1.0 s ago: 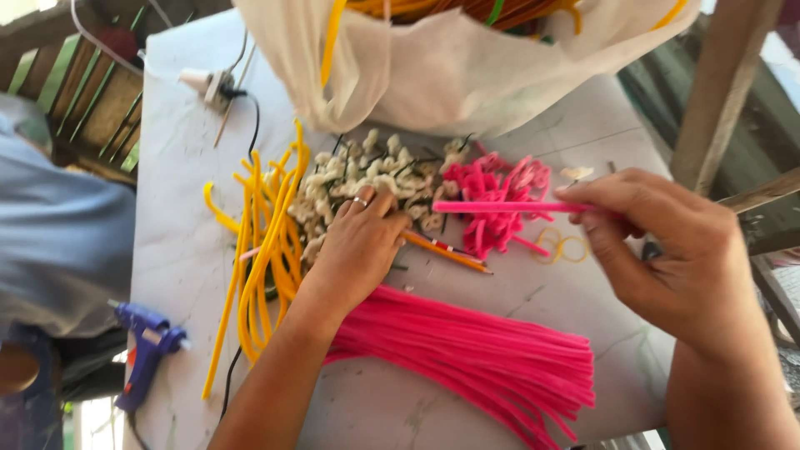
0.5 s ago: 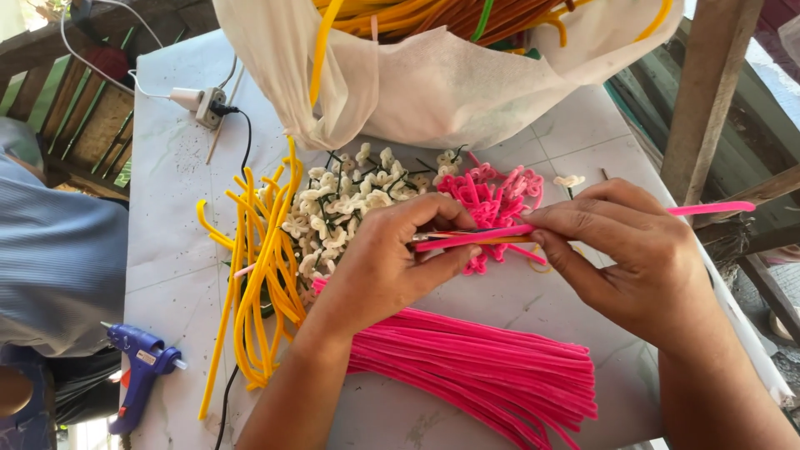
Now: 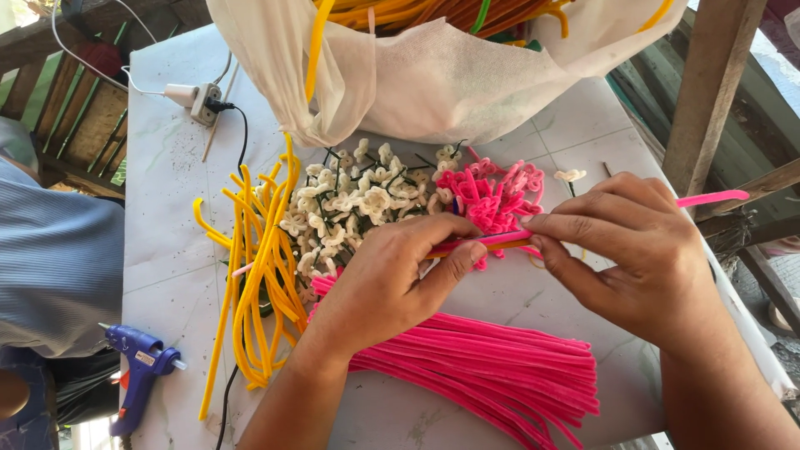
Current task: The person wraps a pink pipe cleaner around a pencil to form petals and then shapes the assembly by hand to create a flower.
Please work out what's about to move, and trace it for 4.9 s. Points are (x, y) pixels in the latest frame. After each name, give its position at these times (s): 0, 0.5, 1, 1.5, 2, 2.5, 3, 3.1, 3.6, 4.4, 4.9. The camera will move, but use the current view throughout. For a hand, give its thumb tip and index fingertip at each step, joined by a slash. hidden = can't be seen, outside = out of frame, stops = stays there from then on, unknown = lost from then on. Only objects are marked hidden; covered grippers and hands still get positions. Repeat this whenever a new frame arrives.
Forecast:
pink pipe cleaner: (525, 235) (522, 210) (549, 171) (581, 156) (564, 195) (534, 219) (534, 215) (531, 209) (542, 189) (526, 210) (536, 236)
pair of pencils, orange and striped blue: (481, 246) (614, 214) (608, 234) (595, 234) (586, 228) (560, 222) (599, 212) (593, 209) (588, 179) (578, 195) (570, 196)
left hand: (484, 254)/(483, 246) (499, 230)/(500, 213) (539, 235)/(534, 214) (537, 232)/(521, 216) (520, 230)/(506, 219) (520, 224)/(505, 213) (499, 222)/(504, 202) (502, 214)/(504, 197) (470, 249)/(527, 181) (520, 231)/(518, 214) (522, 242)/(524, 222)
right hand: (531, 236)/(530, 229) (549, 234)/(532, 223) (554, 141)/(543, 150) (604, 106)/(592, 118) (608, 171)/(587, 147) (571, 227)/(571, 221) (541, 239)/(522, 223) (533, 230)/(515, 217) (546, 196)/(524, 205) (539, 224)/(533, 247) (530, 241)/(547, 241)

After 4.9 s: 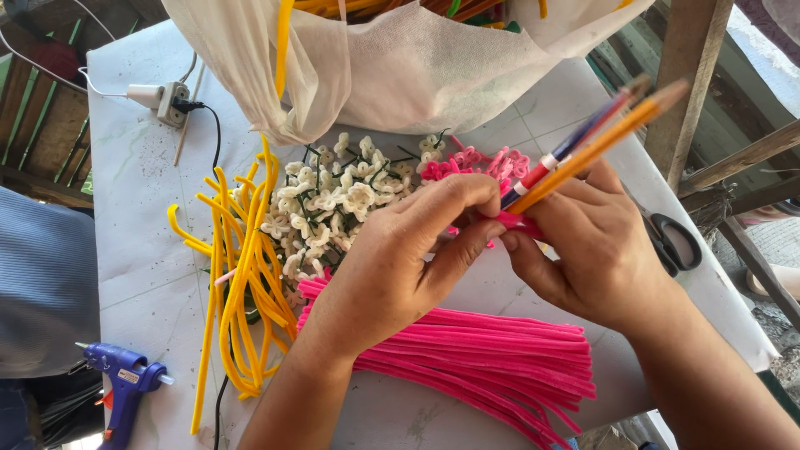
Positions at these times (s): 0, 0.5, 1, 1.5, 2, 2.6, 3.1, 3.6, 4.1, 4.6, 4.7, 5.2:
pink pipe cleaner: (512, 221) (518, 244) (527, 255) (527, 241) (508, 238) (505, 212) (525, 201) (489, 231) (499, 258) (502, 214) (487, 198) (493, 120)
pair of pencils, orange and striped blue: (544, 179) (519, 199) (530, 214) (534, 210) (523, 200) (511, 196) (549, 170) (515, 235) (459, 257) (411, 253) stops
left hand: (497, 229)/(498, 209) (512, 244)/(513, 208) (524, 259)/(526, 239) (509, 243)/(513, 220) (507, 243)/(510, 226) (510, 229)/(517, 187) (505, 228)/(502, 227) (460, 234)/(467, 224) (445, 257)/(427, 252) (385, 243)/(378, 222) (421, 236)/(414, 188) (458, 135)/(454, 156)
right hand: (508, 227)/(525, 226) (505, 237)/(545, 234) (516, 268)/(559, 243) (541, 247)/(541, 237) (516, 258)/(535, 230) (508, 221)/(547, 213) (537, 211)/(563, 218) (624, 171)/(573, 160) (490, 252)/(484, 253) (520, 187)/(513, 182) (496, 173)/(495, 175) (499, 140)/(504, 93)

